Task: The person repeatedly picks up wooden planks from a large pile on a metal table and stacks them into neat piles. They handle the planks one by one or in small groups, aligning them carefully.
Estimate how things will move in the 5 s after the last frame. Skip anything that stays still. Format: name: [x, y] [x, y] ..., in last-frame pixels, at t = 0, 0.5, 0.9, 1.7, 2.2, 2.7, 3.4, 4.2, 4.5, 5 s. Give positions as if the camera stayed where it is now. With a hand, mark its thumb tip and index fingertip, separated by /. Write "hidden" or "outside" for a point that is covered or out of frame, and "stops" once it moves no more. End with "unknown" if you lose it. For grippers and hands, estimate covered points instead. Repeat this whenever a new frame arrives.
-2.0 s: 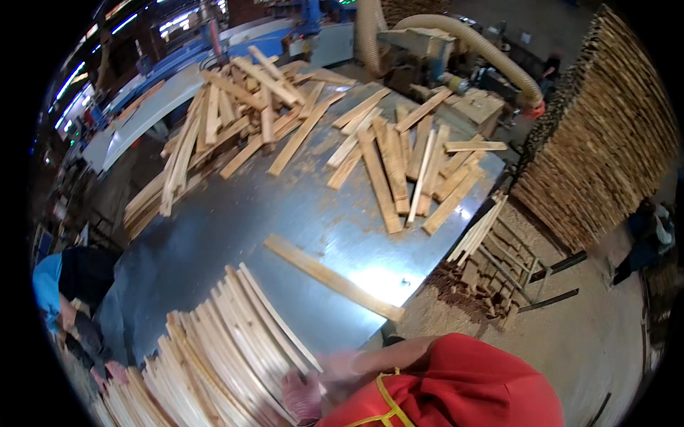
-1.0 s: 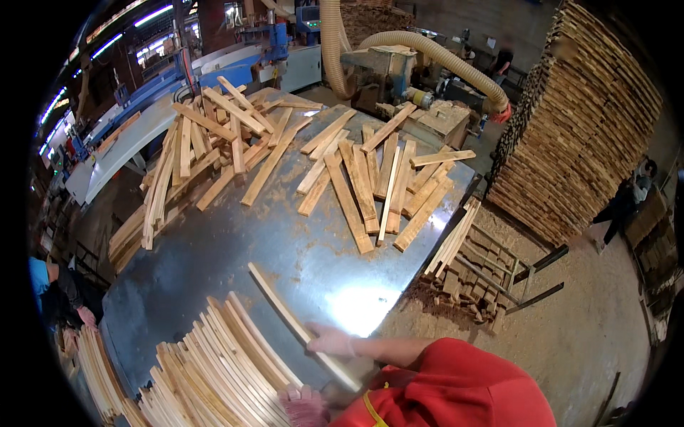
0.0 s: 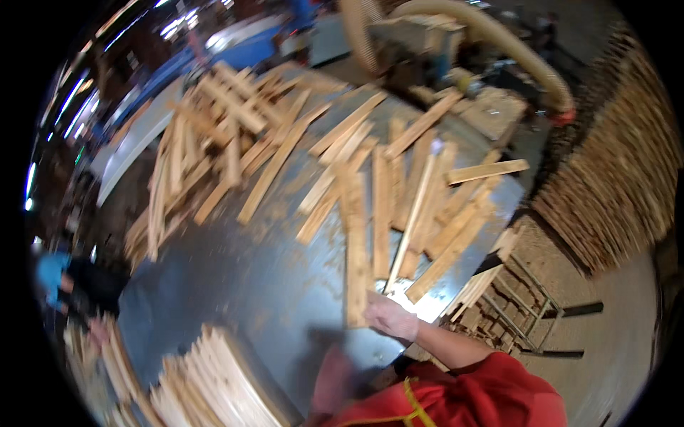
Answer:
wide wooden plank: [356, 251] [363, 263] [239, 188] [255, 89] [255, 89] [255, 89] [255, 89] hidden hidden hidden
reddish wooden plank: [423, 124] [423, 124] [423, 124] [438, 114] [423, 121] [402, 149] [410, 213] [295, 367] [278, 369] [267, 369]
yellowish wooden plank: [487, 171] [487, 171] [487, 171] [485, 175] [501, 165] [478, 212] [455, 226] [305, 323] [298, 333] [286, 336]
left hand: [355, 373]/[347, 359] [360, 344]/[361, 339] [254, 266]/[256, 266] [395, 161]/[387, 147] [387, 166]/[377, 150] [397, 196]/[374, 185] [391, 269]/[389, 254] [313, 377]/[292, 365] [309, 388]/[282, 384] [302, 384]/[274, 377]
right hand: [356, 309]/[349, 304] [372, 322]/[367, 320] [412, 295]/[411, 283] [485, 176]/[481, 169] [496, 162]/[495, 164] [472, 215]/[489, 213] [446, 244]/[448, 237] [315, 332]/[312, 298] [305, 340]/[305, 313] [297, 352]/[294, 336]

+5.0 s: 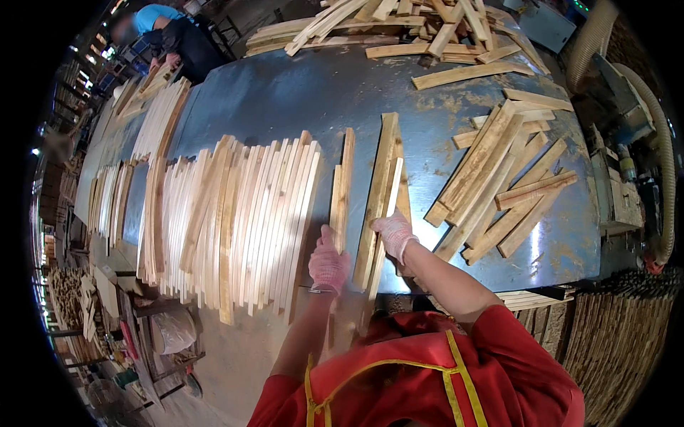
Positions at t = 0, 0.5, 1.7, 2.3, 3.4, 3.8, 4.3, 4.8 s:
reddish wooden plank: [341, 213] [323, 222] hidden hidden hidden hidden hidden hidden
yellowish wooden plank: [377, 201] [328, 190] hidden hidden hidden hidden hidden hidden
broad wooden plank: hidden hidden hidden [465, 150] [386, 28] outside hidden hidden
bunch of wooden planks: [481, 171] [481, 171] [478, 164] [475, 184] [467, 180] [457, 177] [446, 175] [390, 214]
short brown wooden plank: [535, 189] [535, 189] [535, 189] [543, 201] [508, 183] [499, 178] [472, 189] [470, 173]
left hand: [343, 253]/[323, 228] [334, 255]/[314, 237] [379, 220]/[379, 203] [430, 212]/[424, 201] [392, 132]/[391, 119] [448, 213]/[437, 203] [431, 245]/[425, 220] [379, 274]/[369, 251]
right hand: [370, 222]/[375, 207] [337, 211]/[350, 209] [482, 203]/[484, 200] [534, 212]/[548, 202] [444, 230]/[446, 215] [476, 212]/[491, 205] [451, 232]/[461, 215] [385, 247]/[398, 228]

